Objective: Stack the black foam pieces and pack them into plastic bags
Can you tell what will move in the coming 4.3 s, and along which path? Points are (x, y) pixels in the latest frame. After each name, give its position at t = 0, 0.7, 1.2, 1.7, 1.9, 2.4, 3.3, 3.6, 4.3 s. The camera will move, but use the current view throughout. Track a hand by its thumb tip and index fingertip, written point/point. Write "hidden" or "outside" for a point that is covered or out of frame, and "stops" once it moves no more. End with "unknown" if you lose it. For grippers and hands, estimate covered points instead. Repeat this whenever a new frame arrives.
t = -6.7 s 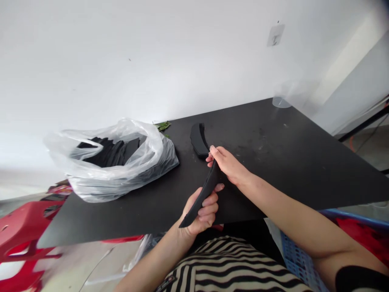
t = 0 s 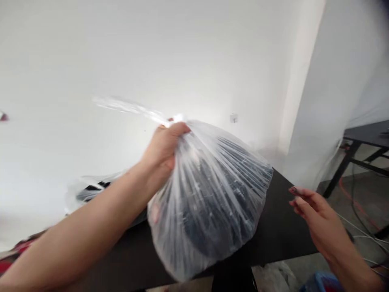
translucent plastic bag of black foam with red label: (207, 203) (247, 185) (233, 174) (239, 136) (250, 158) (252, 152) (246, 144) (262, 156) (261, 150)
left hand: (188, 126)/(185, 123) (243, 152)/(244, 134) (236, 150)/(233, 131) (229, 96)/(230, 93) (218, 98)/(222, 96) (238, 149)/(240, 153) (247, 157)/(246, 159) (225, 179)/(218, 184) (275, 161)/(278, 162)
right hand: (295, 196)/(293, 189) (293, 166)/(288, 162) (250, 137)/(247, 137) (251, 143)/(248, 138) (251, 147)/(247, 146) (257, 146)/(256, 149) (275, 150)/(275, 154) (323, 167)/(331, 176) (281, 132)/(276, 119)

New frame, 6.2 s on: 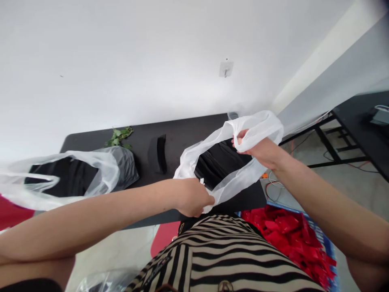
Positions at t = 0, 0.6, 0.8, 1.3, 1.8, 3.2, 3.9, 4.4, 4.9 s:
thick stack of curved black foam pieces: (220, 165) (212, 170) (212, 169) (212, 170) (212, 171) (246, 199) (166, 212) (145, 227) (110, 245)
left hand: (202, 213)/(207, 208) (195, 214)/(198, 208) (195, 209)/(198, 204) (189, 205)/(197, 196) (196, 196)/(200, 187) (217, 204)/(229, 174) (173, 224)/(178, 207) (158, 229)/(157, 205) (144, 247)/(138, 218)
right hand: (236, 142)/(235, 138) (212, 173)/(215, 163) (212, 173)/(215, 163) (214, 170)/(214, 161) (213, 174)/(216, 165) (236, 179)/(226, 190) (204, 180)/(197, 188) (162, 212)/(156, 208) (126, 246)/(129, 229)

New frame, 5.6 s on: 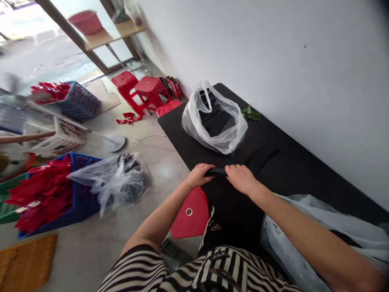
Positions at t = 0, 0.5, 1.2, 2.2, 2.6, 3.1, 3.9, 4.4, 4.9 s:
thick stack of curved black foam pieces: (218, 173) (223, 174) (223, 174) (224, 177) (224, 177) (222, 175) (222, 174) (226, 171) (239, 179)
left hand: (213, 178)/(215, 166) (215, 177)/(217, 169) (211, 177)/(215, 167) (215, 182)/(216, 171) (217, 181)/(217, 168) (220, 180)/(218, 170) (219, 180)/(218, 170) (224, 175)/(220, 167) (201, 149)/(216, 147)
right hand: (228, 176)/(228, 172) (230, 179)/(228, 167) (234, 180)/(233, 169) (233, 183)/(233, 172) (232, 183)/(234, 173) (224, 180)/(226, 165) (228, 180)/(228, 169) (232, 176)/(233, 169) (245, 182)/(239, 190)

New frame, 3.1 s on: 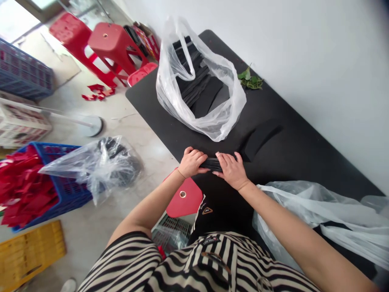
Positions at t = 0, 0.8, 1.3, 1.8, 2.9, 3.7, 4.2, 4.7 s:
thick stack of curved black foam pieces: (213, 164) (213, 163) (218, 162) (233, 177) (245, 197) (242, 195) (240, 198) (243, 195)
left hand: (211, 170)/(208, 157) (210, 169)/(208, 158) (215, 169)/(210, 157) (180, 142)/(203, 136) (251, 192)/(237, 174) (239, 190)/(237, 180) (226, 170)/(240, 168) (227, 157)/(233, 154)
right hand: (215, 170)/(218, 153) (219, 169)/(219, 156) (224, 169)/(225, 160) (240, 183)/(233, 189) (250, 196)/(235, 198) (250, 194)/(237, 204) (250, 199)/(238, 210) (250, 195)/(238, 202)

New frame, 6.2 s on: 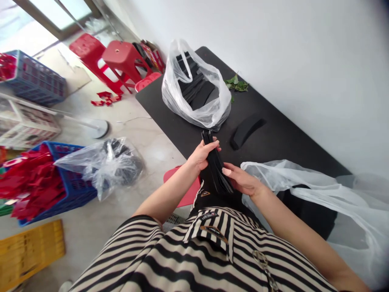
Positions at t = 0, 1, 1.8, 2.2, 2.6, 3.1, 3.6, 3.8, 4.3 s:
thick stack of curved black foam pieces: (216, 164) (219, 166) (217, 165) (217, 164) (216, 164) (217, 165) (219, 167) (220, 167) (224, 169)
left hand: (220, 142)/(216, 139) (224, 146)/(218, 143) (220, 146)/(215, 144) (222, 145)/(215, 144) (219, 144)/(214, 145) (212, 141)/(213, 142) stops
right hand: (223, 169)/(217, 164) (222, 175)/(219, 165) (220, 177)/(219, 166) (216, 178)/(219, 165) (215, 177)/(217, 167) (216, 178)/(219, 166) (227, 167)/(219, 169) (229, 168)/(219, 175) (228, 167)/(220, 174)

